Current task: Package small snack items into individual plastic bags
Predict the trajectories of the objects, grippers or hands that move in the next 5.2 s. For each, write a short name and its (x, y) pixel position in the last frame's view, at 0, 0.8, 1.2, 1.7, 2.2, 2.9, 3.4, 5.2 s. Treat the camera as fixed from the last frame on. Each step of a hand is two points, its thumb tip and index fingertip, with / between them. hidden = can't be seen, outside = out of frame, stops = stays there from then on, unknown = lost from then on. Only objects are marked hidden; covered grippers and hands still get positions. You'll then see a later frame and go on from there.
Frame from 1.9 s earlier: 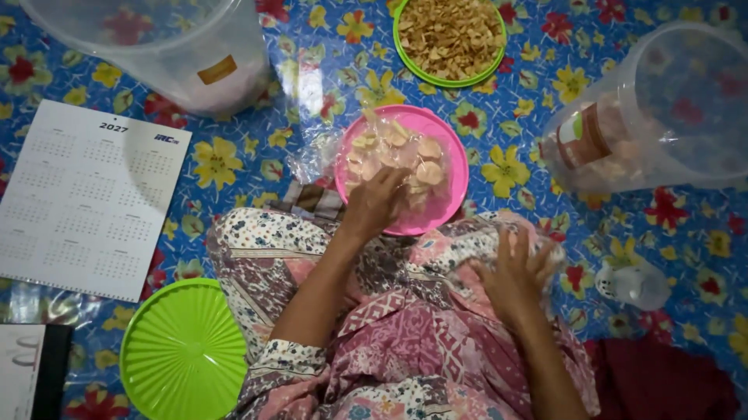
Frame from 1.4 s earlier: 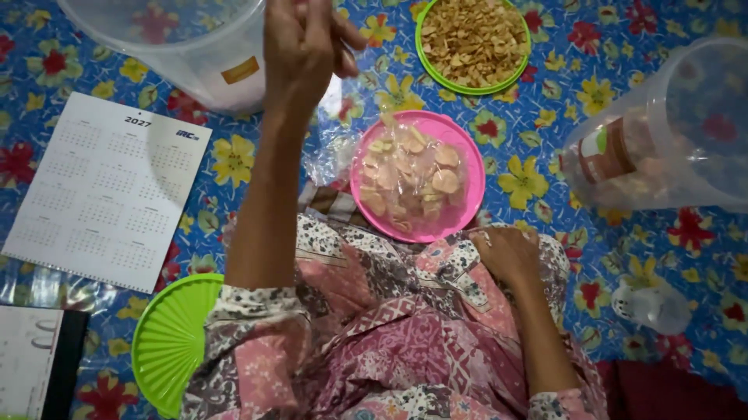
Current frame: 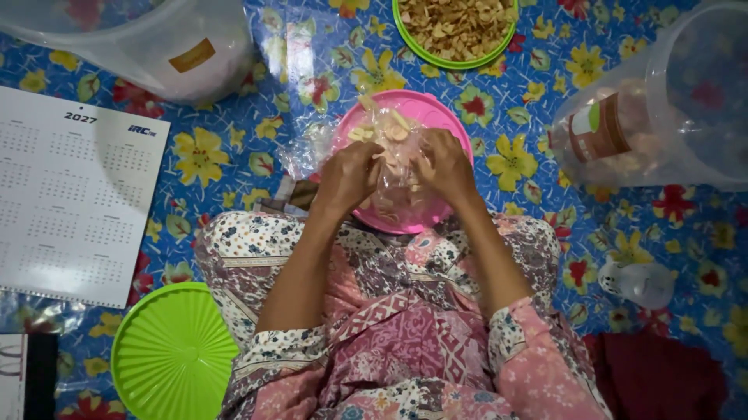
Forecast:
small clear snack packet: hidden hidden hidden (439, 206) (438, 237) (420, 230) (437, 218) (441, 216)
left hand: (378, 164)/(381, 154) (390, 165)/(390, 129) (382, 153)/(384, 150) (427, 202)/(426, 199) (439, 221)/(436, 219) (426, 211)/(427, 207) outside unknown
right hand: (418, 158)/(423, 137) (430, 157)/(424, 148) (421, 164)/(418, 148) (461, 197)/(459, 178) (448, 221)/(448, 215) (429, 213)/(429, 211) (444, 217)/(445, 219) (453, 211)/(452, 209)

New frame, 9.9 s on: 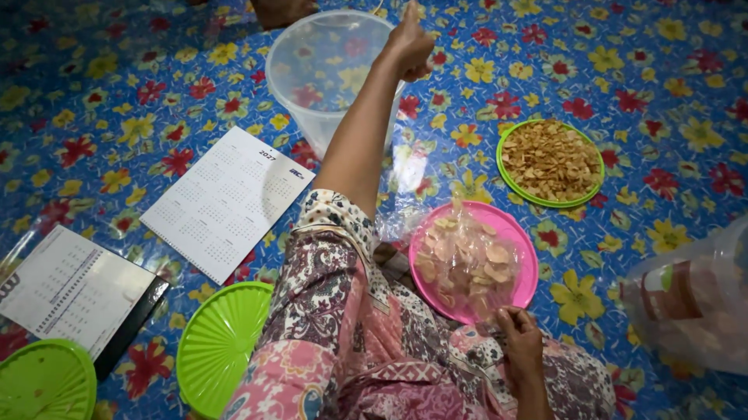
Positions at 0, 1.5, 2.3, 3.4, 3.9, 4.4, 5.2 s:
left hand: (422, 43)/outside (471, 297)/(483, 277) (409, 12)/(421, 31) unknown

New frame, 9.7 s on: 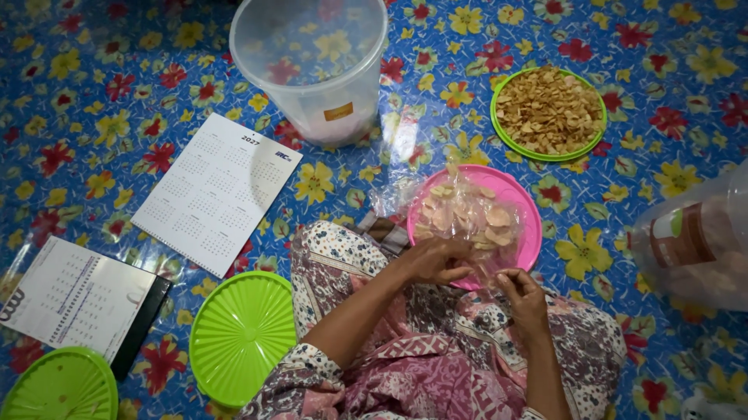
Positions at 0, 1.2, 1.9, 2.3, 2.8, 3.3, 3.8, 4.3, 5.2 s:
small clear snack packet: (487, 280) (491, 273) (494, 273) (490, 274) (491, 276) (492, 273) (495, 272) (498, 286) (598, 256)
left hand: (470, 268)/(473, 264) (486, 273)/(485, 268) (488, 273)/(488, 270) (484, 273)/(482, 272) (479, 267)/(475, 271) (481, 262)/(475, 264) (483, 261)/(476, 263) (485, 252)/(485, 250) (443, 201)/(444, 193)
right hand: (498, 278)/(497, 274) (500, 272)/(497, 270) (500, 272)/(499, 271) (499, 274)/(500, 274) (501, 274)/(502, 278) (506, 272)/(506, 276) (508, 272)/(507, 273) (532, 275)/(531, 278) (598, 249)/(604, 233)

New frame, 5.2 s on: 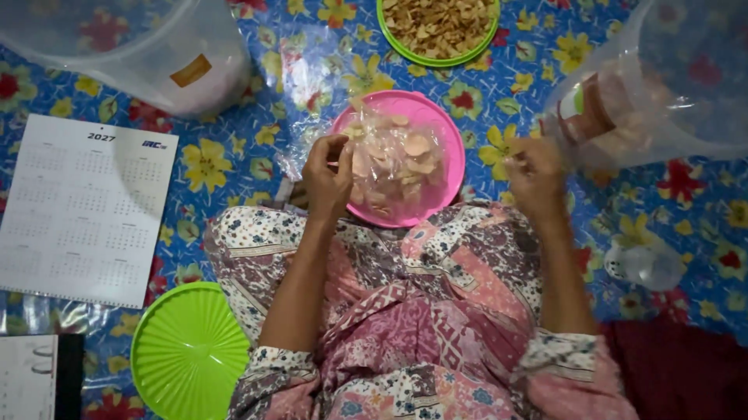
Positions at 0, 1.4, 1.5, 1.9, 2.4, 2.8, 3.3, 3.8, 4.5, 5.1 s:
clear packet with round pink cracker: (417, 145) (434, 185) (433, 202) (430, 211) (423, 210) (418, 208) (417, 209) (412, 217) stops
left hand: (349, 147)/(347, 139) (361, 154)/(360, 148) (365, 158)/(364, 151) (390, 187)/(391, 171) (404, 196)/(406, 179) (409, 198)/(412, 181) (410, 198)/(409, 188) (411, 204)/(412, 194) (411, 204)/(411, 200) (411, 205)/(407, 200)
right hand: (513, 152)/(515, 133) (461, 174)/(459, 173) (460, 186)/(457, 184) (453, 190)/(451, 188) (445, 191)/(441, 187) (440, 190)/(435, 187) (435, 191)/(430, 188) (425, 199)/(419, 194) (421, 201)/(418, 197) (414, 205)/(416, 196)

